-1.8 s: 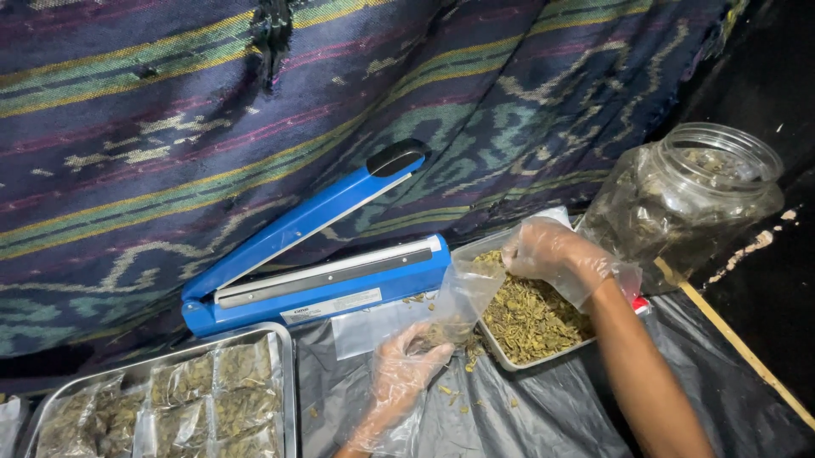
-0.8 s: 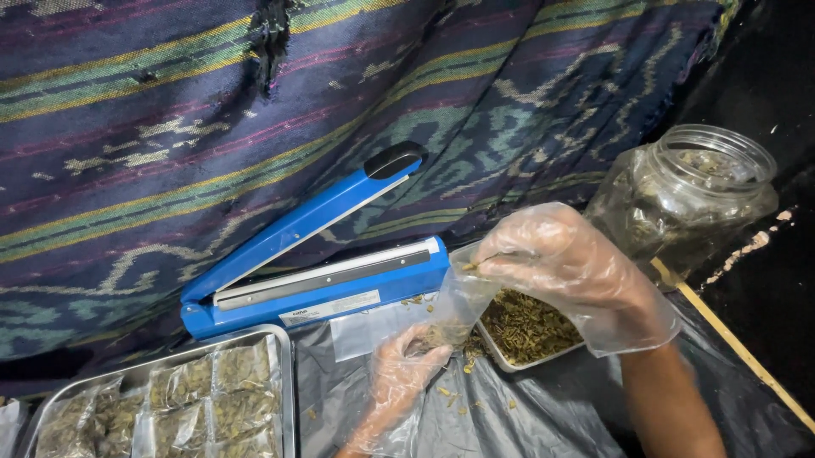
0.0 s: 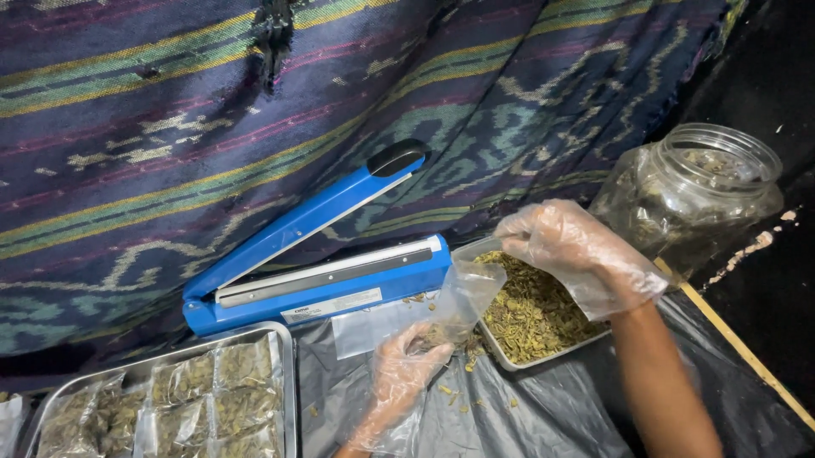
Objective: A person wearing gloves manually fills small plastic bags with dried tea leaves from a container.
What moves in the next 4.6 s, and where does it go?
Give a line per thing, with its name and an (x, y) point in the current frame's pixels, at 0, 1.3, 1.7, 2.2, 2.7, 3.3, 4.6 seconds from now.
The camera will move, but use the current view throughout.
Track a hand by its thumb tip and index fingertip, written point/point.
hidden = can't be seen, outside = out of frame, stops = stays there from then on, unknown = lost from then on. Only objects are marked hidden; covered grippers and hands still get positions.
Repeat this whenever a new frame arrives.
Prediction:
right hand: (504, 242)/(504, 251) (530, 263)/(533, 263) (529, 260)/(535, 267) (525, 256)/(533, 265) (533, 265)/(538, 264) (526, 253)/(536, 260) (487, 267)/(478, 269)

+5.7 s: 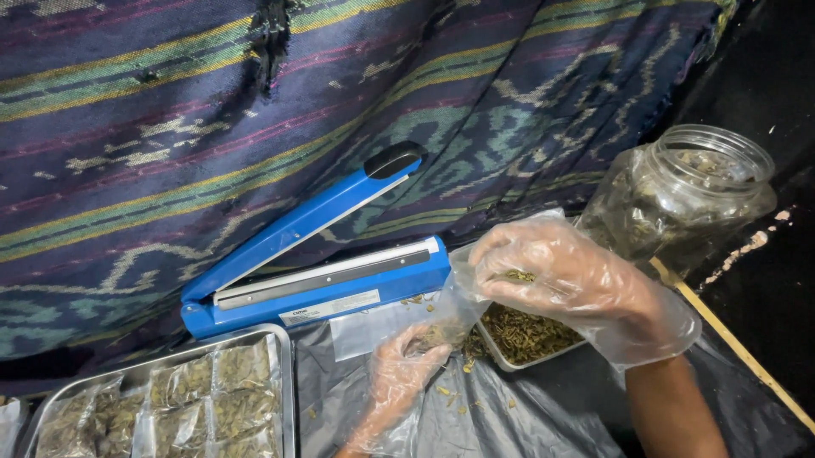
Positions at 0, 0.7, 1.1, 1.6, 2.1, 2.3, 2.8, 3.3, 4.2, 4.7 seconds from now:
small clear plastic bag of tea leaves: (453, 310) (451, 309) (447, 311) (447, 310) (446, 314) (448, 314) (446, 312) (439, 325) (438, 344) (443, 332)
left hand: (446, 349)/(438, 327) (441, 344)/(431, 324) (426, 337)/(424, 323) (429, 337)/(424, 320) (428, 338)/(422, 321) (428, 339)/(421, 321) (424, 337)/(419, 319) (460, 355)/(435, 319) (464, 363)/(447, 368) (466, 365)/(451, 362)
right hand: (480, 287)/(479, 286) (488, 282)/(490, 277) (496, 306)/(460, 295) (492, 308)/(471, 304) (505, 326)/(457, 311) (510, 331)/(477, 321) (491, 308)/(457, 314) (465, 310)/(469, 305) (458, 332)/(432, 320) (509, 270)/(478, 240)

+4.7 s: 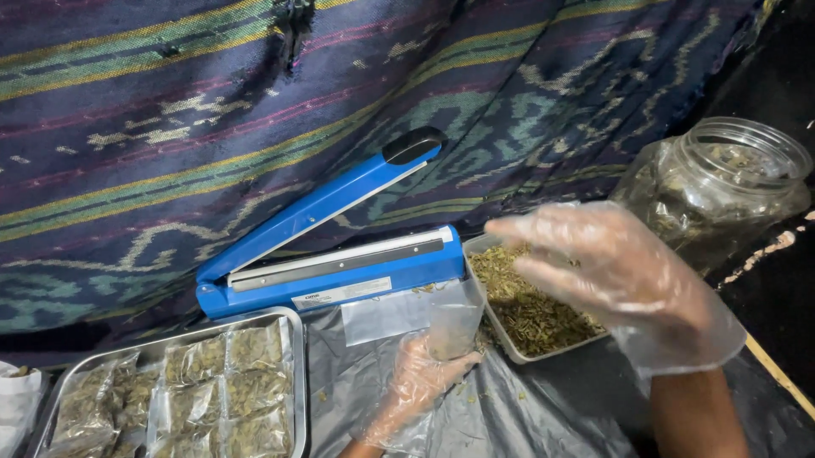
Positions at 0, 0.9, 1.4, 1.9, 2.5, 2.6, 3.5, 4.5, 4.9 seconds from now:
right hand: (531, 262)/(503, 231) (566, 247)/(558, 244) (571, 228)/(588, 238) (579, 242)/(580, 242) (559, 242)/(559, 256) (552, 241)/(554, 251) (505, 265)/(496, 264) (569, 271)/(499, 250) (567, 240)/(567, 251)

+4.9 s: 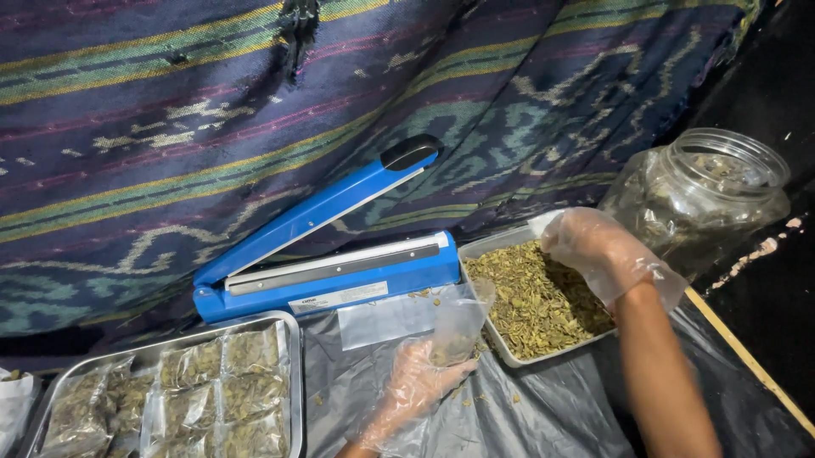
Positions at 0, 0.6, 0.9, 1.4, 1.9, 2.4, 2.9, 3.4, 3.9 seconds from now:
left hand: (474, 362)/(462, 357) (474, 364)/(464, 350) (474, 364)/(461, 357) (475, 364)/(462, 356) (471, 365)/(456, 367) (471, 365)/(455, 372) (474, 365)/(460, 364) (475, 364)/(464, 356) (474, 365)/(465, 353)
right hand: (559, 246)/(559, 257) (562, 243)/(570, 251) (550, 248)/(552, 256) (527, 243)/(526, 247) (487, 294)/(479, 282) (479, 307)/(464, 289) (489, 288)/(477, 277) (548, 244)/(547, 254) (541, 252)/(560, 261)

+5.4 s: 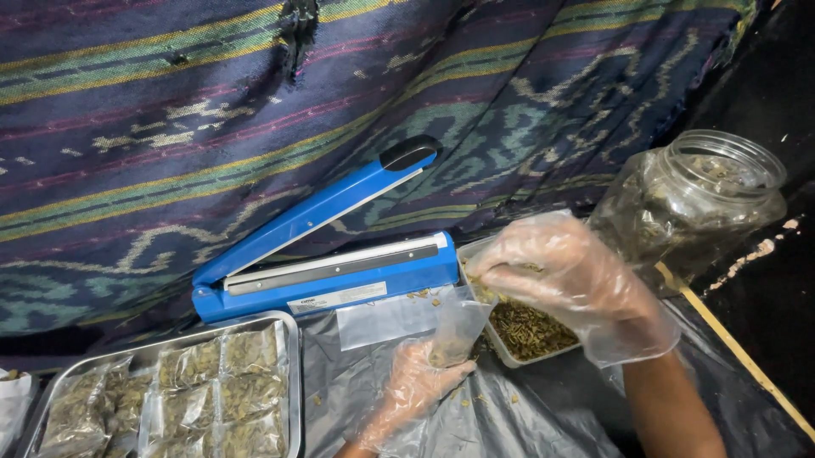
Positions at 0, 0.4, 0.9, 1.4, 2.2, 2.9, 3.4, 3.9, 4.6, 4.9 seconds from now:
small clear plastic bag of tea leaves: (460, 328) (459, 328) (460, 327) (460, 326) (460, 326) (458, 328) (450, 321) (450, 324) (457, 314) (451, 315)
left hand: (471, 364)/(455, 366) (470, 364)/(460, 364) (472, 364)/(463, 353) (471, 363)/(460, 357) (472, 364)/(464, 343) (471, 365)/(460, 362) (470, 362)/(464, 352) (478, 365)/(458, 375) (449, 338)/(441, 306) (454, 341)/(443, 309)
right hand: (481, 282)/(476, 270) (476, 292)/(466, 280) (493, 267)/(482, 255) (548, 251)/(557, 260) (527, 241)/(545, 250) (479, 292)/(478, 289) (481, 293)/(479, 280) (470, 299)/(470, 290) (474, 289)/(464, 274) (470, 288)/(462, 270)

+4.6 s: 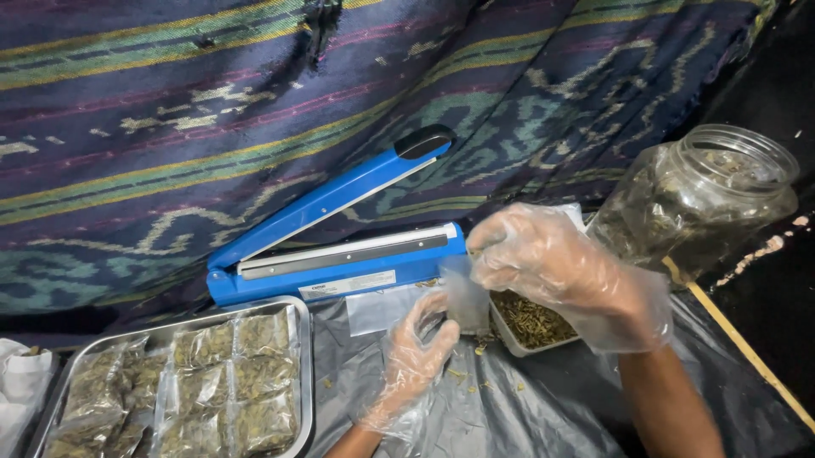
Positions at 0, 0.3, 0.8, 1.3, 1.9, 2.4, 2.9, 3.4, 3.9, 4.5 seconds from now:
small clear plastic bag of tea leaves: (466, 300) (459, 301) (455, 312) (428, 287) (427, 280) (414, 243) (410, 241) (414, 243) (413, 242) (411, 249)
blue heat sealer with hinged arm: (339, 240) (339, 240) (339, 240) (339, 240) (339, 240) (339, 240) (339, 240) (339, 240) (331, 248) (337, 257)
left hand: (457, 324)/(449, 294) (461, 328)/(450, 297) (455, 322)/(455, 323) (424, 292)/(419, 284) (417, 261)/(411, 262) (436, 288)/(427, 255) (418, 267)/(425, 254) stops
right hand: (484, 275)/(475, 259) (480, 274)/(472, 256) (466, 284)/(456, 262) (432, 297)/(421, 266) (405, 273)/(413, 263) (410, 218)/(420, 208) (444, 222)/(448, 206) (419, 242)/(417, 242) (433, 167)/(412, 131) (432, 211)/(420, 206)

